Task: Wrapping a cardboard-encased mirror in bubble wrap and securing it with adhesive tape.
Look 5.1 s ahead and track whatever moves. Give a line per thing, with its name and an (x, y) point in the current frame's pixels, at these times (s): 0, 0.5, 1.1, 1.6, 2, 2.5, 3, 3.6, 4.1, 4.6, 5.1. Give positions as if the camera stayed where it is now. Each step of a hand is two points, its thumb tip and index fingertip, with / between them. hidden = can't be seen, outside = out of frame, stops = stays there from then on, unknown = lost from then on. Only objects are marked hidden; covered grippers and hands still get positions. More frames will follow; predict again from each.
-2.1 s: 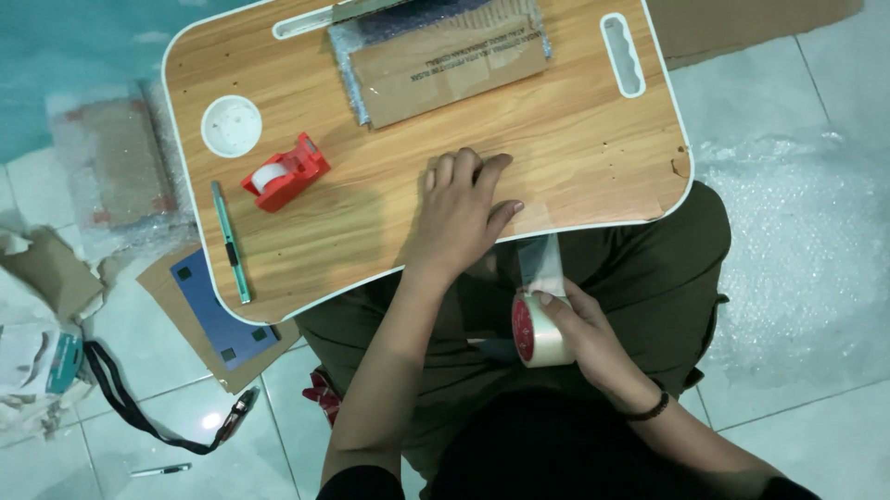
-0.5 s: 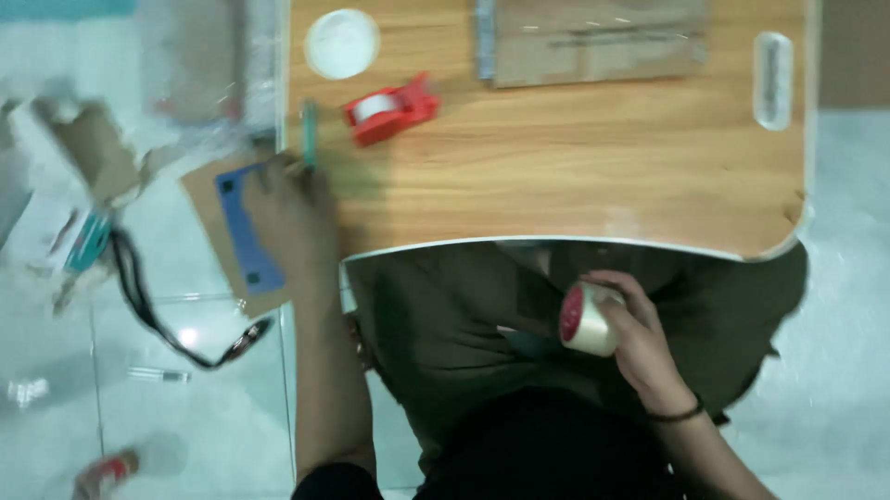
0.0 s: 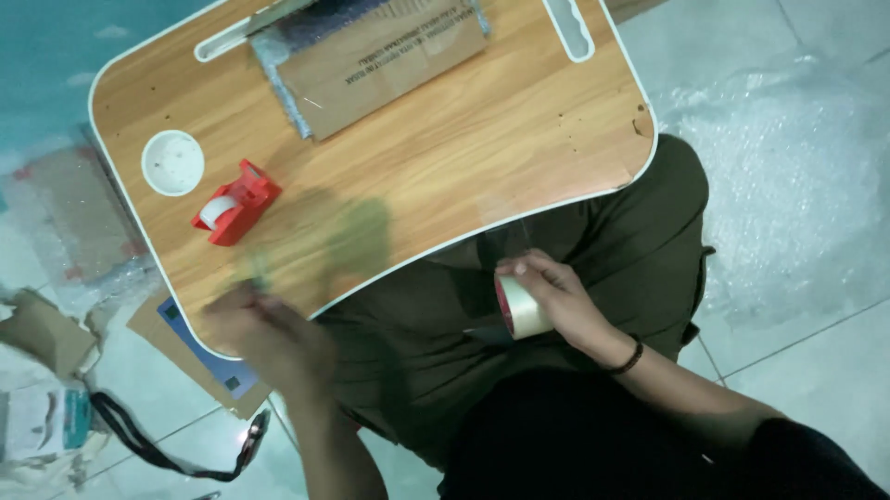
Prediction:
roll of clear packing tape: (523, 304) (538, 303) (537, 303) (536, 302) (535, 303) (535, 298) (535, 302) (536, 297) (534, 299) (533, 290) (511, 257)
green utility knife: (259, 278) (440, 207) (505, 138) (498, 131) (500, 139) (512, 144) (510, 184) (516, 252) (513, 247) (506, 254) (473, 248)
left hand: (254, 298)/(241, 288) (448, 221)/(440, 202) (529, 192)/(492, 138) (531, 184)/(485, 134) (532, 184)/(485, 136) (534, 217)/(497, 134) (493, 210)/(491, 187) (484, 282)/(499, 244) (477, 268)/(496, 238) (493, 268)/(502, 264) (478, 263)/(483, 265)
right hand: (517, 268)/(496, 275) (524, 262)/(505, 264) (524, 261)/(507, 266) (523, 263)/(508, 268) (522, 262)/(509, 273) (522, 265)/(511, 279) (527, 259)/(513, 276) (533, 258)/(508, 276) (533, 260)/(506, 278) (514, 277)/(523, 252) (504, 255)/(517, 229)

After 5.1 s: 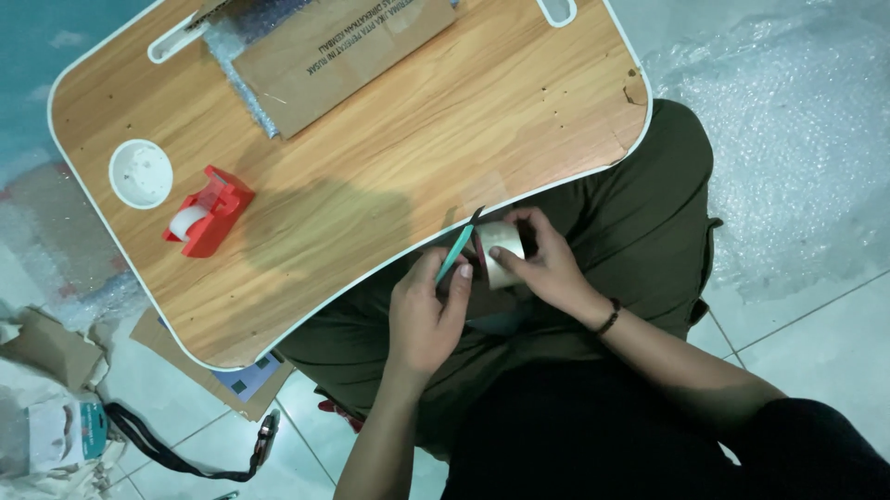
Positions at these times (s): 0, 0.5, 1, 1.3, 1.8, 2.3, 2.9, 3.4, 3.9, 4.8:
roll of clear packing tape: (499, 254) (481, 232) (484, 233) (484, 233) (484, 233) (484, 233) (497, 248) (525, 286) (531, 291) (536, 293)
green utility knife: (455, 253) (481, 257) (501, 278) (501, 280) (491, 286) (441, 289) (471, 278) (505, 253) (515, 247) (520, 254)
left hand: (462, 268)/(469, 267) (469, 284)/(494, 283) (490, 296)/(508, 292) (486, 300)/(502, 294) (485, 309)/(498, 303) (440, 309)/(456, 301) (457, 296)/(465, 275) (481, 286)/(494, 245) (493, 285)/(499, 241) (498, 297)/(502, 252)
right hand: (495, 250)/(507, 222) (500, 234)/(517, 200) (531, 255)/(556, 206) (542, 242)/(552, 215) (601, 153)/(646, 118) (553, 249)/(573, 233) (506, 244)/(494, 210) (516, 248)/(499, 268) (518, 249)/(498, 270) (521, 253)/(502, 277)

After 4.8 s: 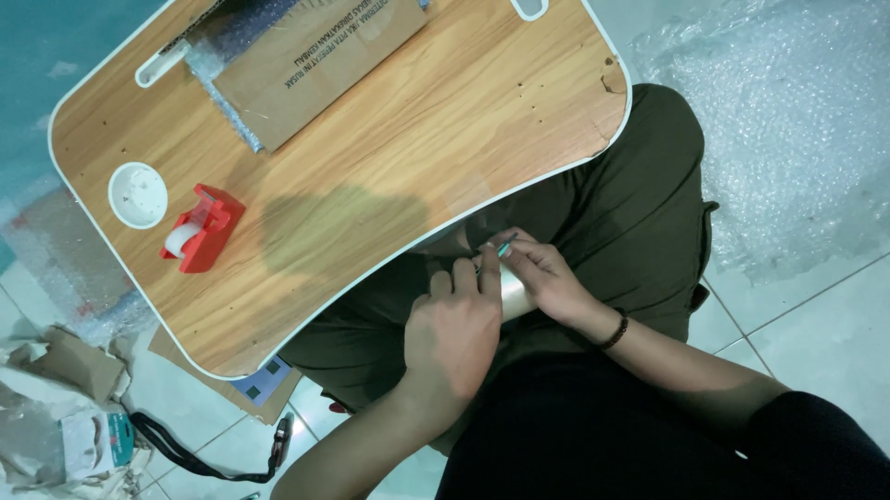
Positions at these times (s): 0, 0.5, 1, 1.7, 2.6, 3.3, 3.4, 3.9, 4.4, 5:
roll of clear packing tape: (513, 290) (514, 290) (517, 290) (506, 290) (509, 109) (477, 303) (484, 302) (543, 278) (570, 274) (578, 273)
green utility knife: (502, 250) (500, 250) (501, 248) (477, 256) (448, 318) (434, 270) (452, 263) (525, 236) (555, 221) (569, 237)
left hand: (483, 294)/(483, 249) (479, 284)/(482, 248) (479, 274)/(480, 252) (460, 289)/(461, 253) (447, 338)/(445, 321) (502, 311)/(469, 257) (507, 285)/(482, 259) (526, 231)/(521, 222) (550, 226)/(543, 216) (565, 240)/(561, 227)
right hand: (505, 248)/(488, 273) (505, 250)/(489, 273) (505, 251)/(488, 273) (506, 250)/(482, 267) (514, 98)/(489, 66) (506, 340)/(466, 285) (507, 337)/(484, 287) (547, 303)/(563, 218) (557, 333)/(568, 304) (569, 309)/(583, 295)

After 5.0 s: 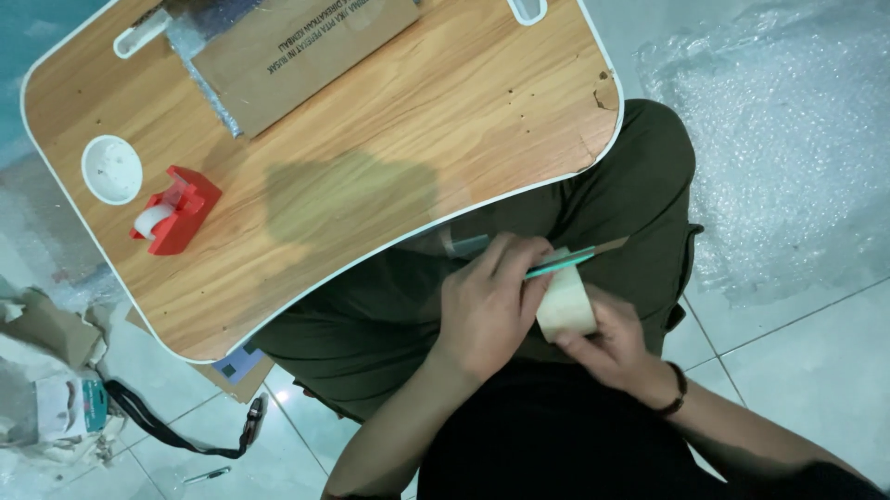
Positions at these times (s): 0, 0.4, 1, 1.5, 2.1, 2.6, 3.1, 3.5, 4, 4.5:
roll of clear packing tape: (563, 299) (563, 275) (469, 282) (357, 246) (44, 209) (59, 173) (64, 199) (44, 198) stops
green utility knife: (559, 264) (553, 281) (400, 314) (136, 394) (111, 365) (111, 368) (93, 365) (93, 365) (93, 365) (149, 327)
red tape dispenser: (177, 211) (177, 211) (177, 211) (177, 211) (177, 211) (177, 211) (186, 222) (149, 264) (17, 119) (67, 103)
left hand: (554, 265)/(551, 252) (538, 258)/(543, 245) (457, 283)/(441, 276) (219, 358)/(220, 322) (184, 337)/(162, 326) (188, 328)/(164, 313) (192, 258)/(139, 241) (166, 288)/(117, 265) (87, 307)/(12, 304) (181, 329)/(156, 318)
right hand: (550, 332)/(564, 319) (555, 310)/(566, 201) (491, 335)/(485, 249) (408, 295)/(360, 236) (75, 227)/(1, 208) (107, 185)/(58, 192) (110, 216)/(88, 218) (132, 275)/(59, 226) (49, 118)/outside (98, 96)/(81, 79)

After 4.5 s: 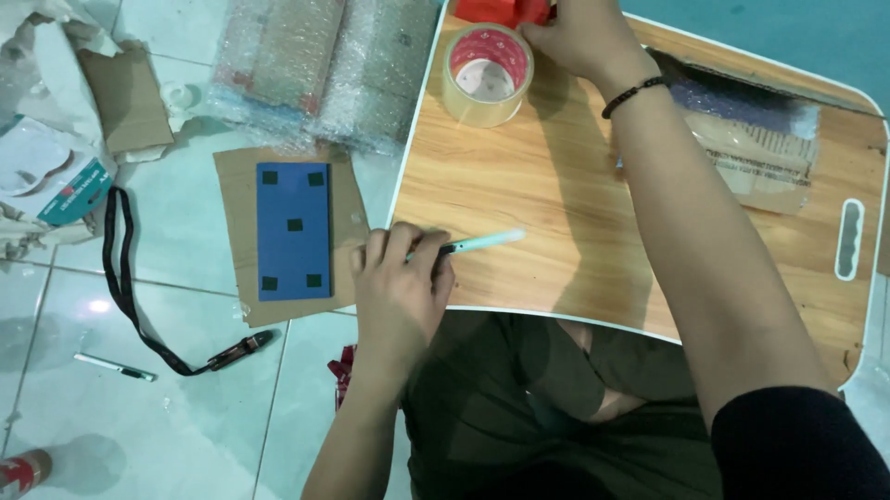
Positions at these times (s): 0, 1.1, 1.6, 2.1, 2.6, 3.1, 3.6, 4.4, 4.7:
green utility knife: (462, 246) (417, 203) stops
red tape dispenser: (501, 10) outside stops
cardboard-encased mirror: (737, 133) (737, 133) (725, 125) (732, 126) (713, 144) (709, 159) (712, 157) (718, 154) (719, 151)
strip of clear tape: (701, 348) (701, 348) (701, 348) (701, 348) (701, 348) (701, 348) (696, 337) (717, 333) (767, 310)
left hand: (447, 259)/(444, 235) (712, 110)/outside (666, 155)/(699, 98) (673, 157)/(696, 124) (656, 150)/(689, 116) (662, 151)/(688, 117) (658, 150)/(688, 116) (653, 147)/(678, 113) (654, 147)/(680, 112)
right hand: (527, 29)/(534, 10) (871, 142)/outside (805, 171)/(803, 134) (806, 169)/(794, 153) (804, 245)/(834, 208) (736, 407)/(744, 398) (701, 374)/(717, 368) (735, 356)/(747, 352) (797, 334)/(816, 328)

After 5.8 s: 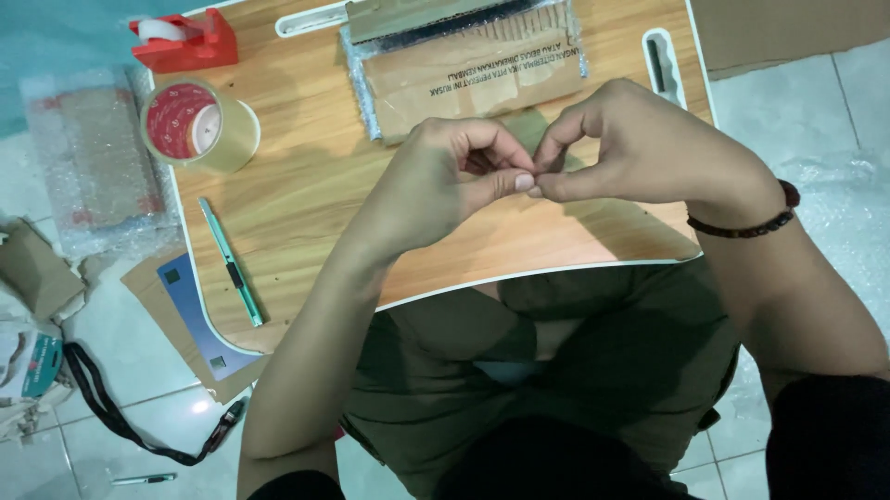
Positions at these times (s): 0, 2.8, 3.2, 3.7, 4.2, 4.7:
cardboard-encased mirror: (466, 67) (467, 77) (461, 75) (458, 76) (450, 60) (462, 117)
left hand: (530, 185)/(528, 179) (318, 84)/(321, 81) (317, 90)/(317, 88) (377, 21)/(370, 26) (384, 6)/(374, 12) (574, 262)/(493, 166)

